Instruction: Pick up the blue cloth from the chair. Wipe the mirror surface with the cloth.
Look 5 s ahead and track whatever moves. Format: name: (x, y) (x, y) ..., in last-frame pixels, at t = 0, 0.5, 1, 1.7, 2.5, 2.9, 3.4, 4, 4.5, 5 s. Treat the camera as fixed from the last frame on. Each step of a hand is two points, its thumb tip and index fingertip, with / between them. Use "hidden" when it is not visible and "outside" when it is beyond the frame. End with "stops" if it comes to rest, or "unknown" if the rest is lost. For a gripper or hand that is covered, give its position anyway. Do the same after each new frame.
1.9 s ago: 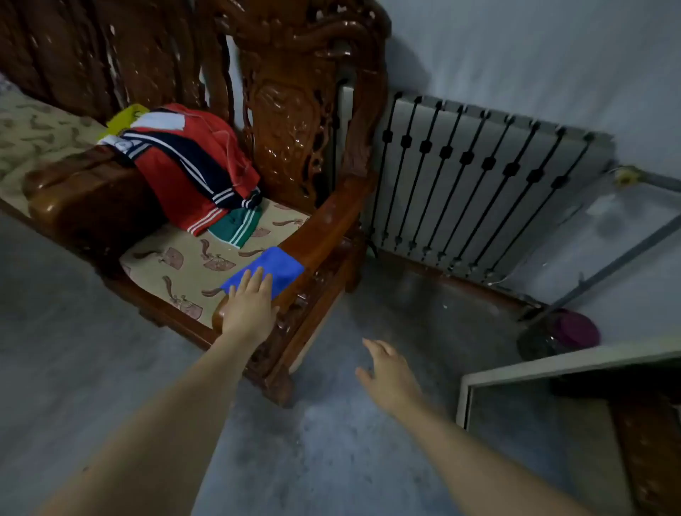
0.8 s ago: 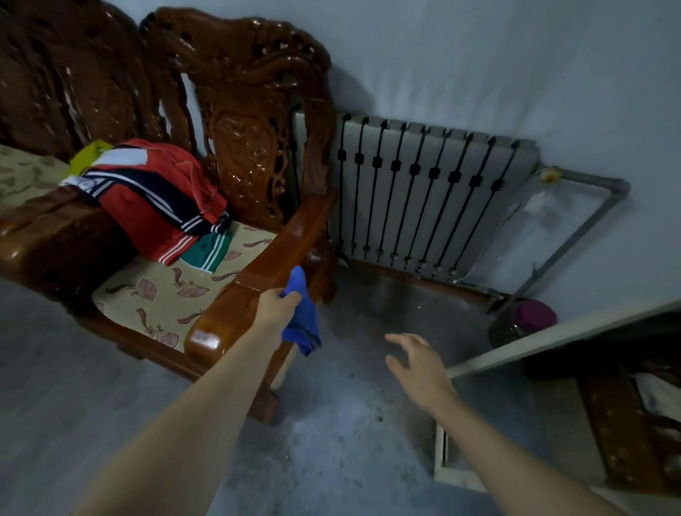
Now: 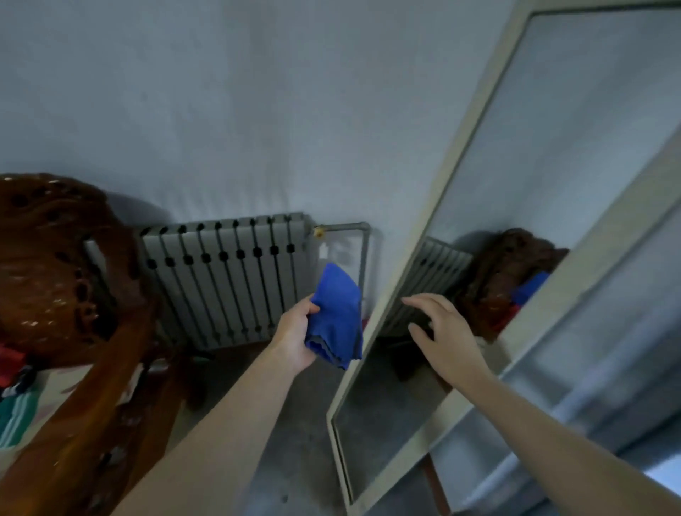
blue cloth: (335, 316) (415, 250) (465, 181) (646, 65) (515, 79) (635, 100) (539, 99) (570, 102) (486, 139) (571, 180)
left hand: (319, 311)/(330, 297) (398, 248)/(407, 243) (452, 176)/(466, 156) (658, 85)/outside (528, 84)/(516, 50) (657, 118)/(661, 68) (551, 100)/(556, 64) (575, 121)/(591, 73) (501, 139)/(493, 112) (589, 209)/(601, 164)
right hand: (411, 325)/(401, 299) (607, 257)/(626, 203) (640, 171)/(666, 162) (676, 116)/outside (677, 111)/outside outside outside (644, 144)/(655, 160) (641, 146)/(642, 163) (637, 174)/(610, 189)

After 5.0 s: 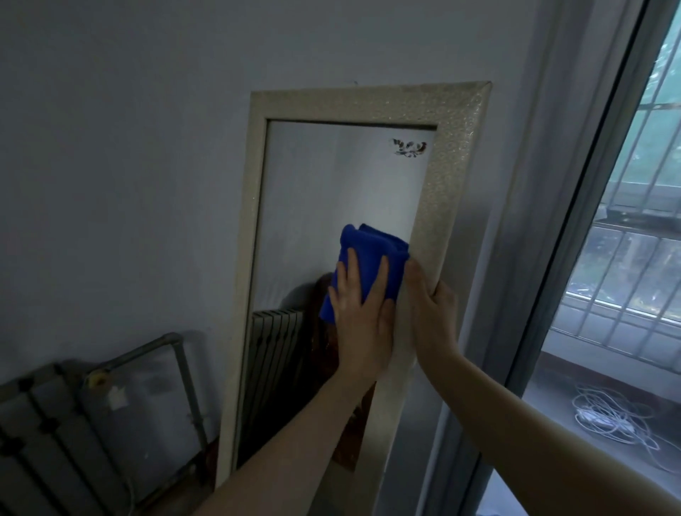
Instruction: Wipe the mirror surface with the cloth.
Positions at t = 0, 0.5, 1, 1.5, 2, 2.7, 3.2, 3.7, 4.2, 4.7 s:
blue cloth: (364, 272) (300, 273) (358, 289) (273, 256) (315, 317) (323, 320) (257, 321) (342, 383) (273, 360) (332, 380)
left hand: (387, 292)/(380, 253) (318, 274)/(296, 247) (380, 309)/(374, 271) (286, 259)/(271, 235) (336, 321)/(317, 290) (336, 327)/(320, 296) (272, 324)/(256, 302) (365, 404)/(355, 367) (290, 360)/(273, 333) (349, 402)/(343, 364)
right hand: (409, 259)/(396, 275) (406, 265)/(400, 286) (390, 292)/(391, 299) (387, 291)/(391, 302) (390, 289)/(391, 304) (386, 320)/(381, 325) (374, 349)/(378, 360) (372, 358)/(380, 362) (378, 362)/(382, 363) (372, 375)/(379, 375)

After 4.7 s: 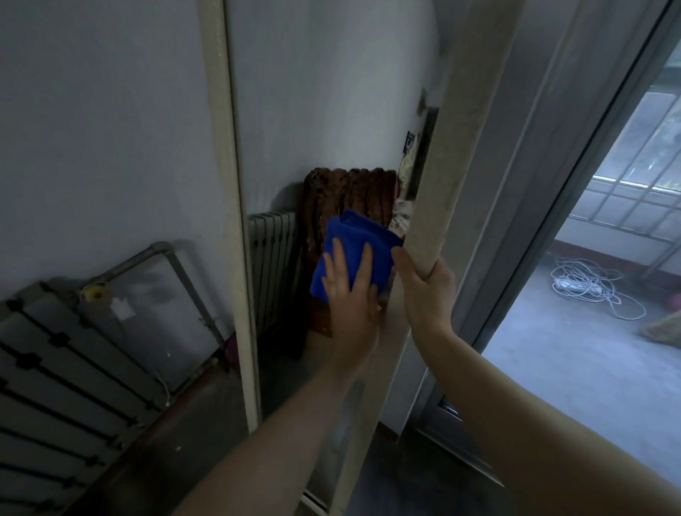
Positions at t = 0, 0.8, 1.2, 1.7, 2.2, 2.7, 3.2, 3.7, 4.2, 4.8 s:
blue cloth: (351, 260) (278, 277) (360, 305) (343, 286) (284, 285) (297, 314) (342, 341) (276, 320) (337, 370) (266, 342)
left hand: (371, 281)/(363, 241) (296, 277)/(273, 255) (380, 318)/(365, 287) (357, 291)/(345, 264) (294, 279)/(277, 258) (308, 309)/(289, 290) (355, 342)/(355, 329) (286, 313)/(269, 297) (354, 370)/(347, 363) (274, 338)/(256, 323)
right hand: (398, 249)/(402, 250) (396, 249)/(398, 251) (402, 288)/(394, 287) (393, 302)/(398, 293) (381, 335)/(425, 317) (386, 341)/(424, 322) (378, 354)/(409, 335) (379, 358)/(412, 340) (367, 382)/(400, 378) (367, 375)/(397, 367)

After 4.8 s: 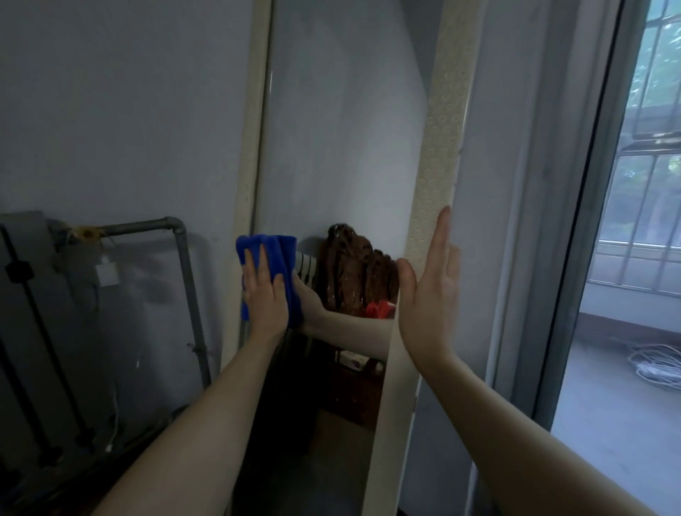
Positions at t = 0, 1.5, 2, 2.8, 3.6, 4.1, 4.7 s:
blue cloth: (263, 276) (277, 348) (350, 352) (255, 366) (331, 426) (248, 408) (329, 507)
left hand: (275, 270)/(256, 245) (294, 348)/(274, 320) (377, 365)/(363, 326) (270, 366)/(253, 340) (348, 444)/(336, 405) (261, 412)/(246, 382) outside/(339, 494)
right hand: (402, 255)/(450, 208) (403, 315)/(435, 271) (397, 353)/(427, 311) (386, 358)/(405, 315) (379, 419)/(395, 373) (377, 419)/(382, 380) (377, 440)/(406, 399)

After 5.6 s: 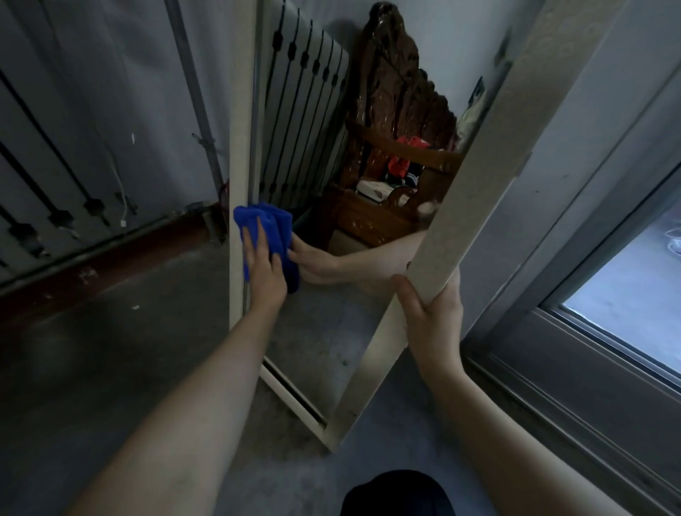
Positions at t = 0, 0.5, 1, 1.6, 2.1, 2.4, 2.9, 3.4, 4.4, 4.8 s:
blue cloth: (262, 244) (335, 333) (304, 297) (268, 305) (329, 361) (310, 312) (259, 294) (291, 355) (305, 389) (330, 360)
left hand: (274, 250)/(256, 221) (361, 347)/(348, 315) (318, 305)/(306, 275) (283, 304)/(264, 286) (356, 371)/(336, 341) (326, 318)/(311, 292) (267, 300)/(252, 277) (300, 352)/(284, 332) (310, 385)/(293, 364) (348, 366)/(334, 339)
right hand: (397, 277)/(425, 252) (401, 275)/(431, 253) (377, 308)/(401, 295) (374, 307)/(394, 299) (373, 313)/(395, 297) (365, 333)/(383, 320) (367, 329)/(386, 314) (369, 329)/(387, 317) (362, 342)/(379, 324) (363, 341)/(378, 326)

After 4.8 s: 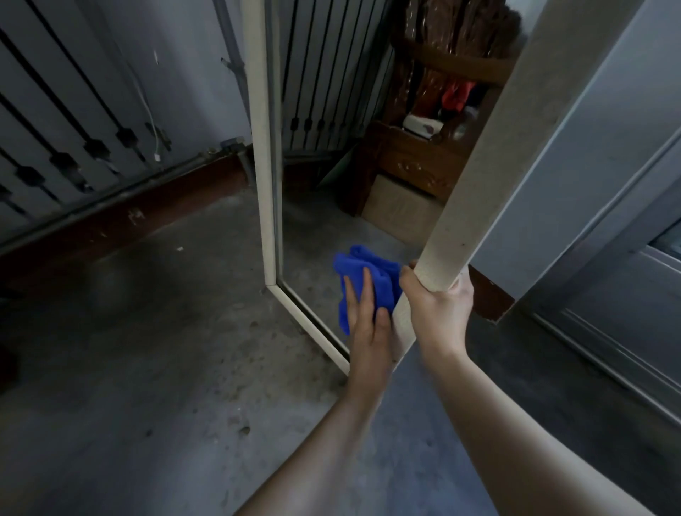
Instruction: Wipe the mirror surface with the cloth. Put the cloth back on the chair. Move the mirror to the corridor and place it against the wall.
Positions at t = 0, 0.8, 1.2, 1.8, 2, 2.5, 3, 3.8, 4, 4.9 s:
blue cloth: (363, 293) (288, 260) (327, 315) (361, 299) (369, 294) (201, 326) hidden hidden hidden hidden
left hand: (385, 301)/(368, 268) (298, 257)/(281, 240) (336, 299)/(313, 292) (358, 262)/(329, 234) (343, 220)/(340, 231) unknown
right hand: (404, 268)/(423, 251) (400, 273)/(420, 251) (402, 271)/(422, 251) (431, 305)/(449, 241) (483, 293)/(500, 244) unknown

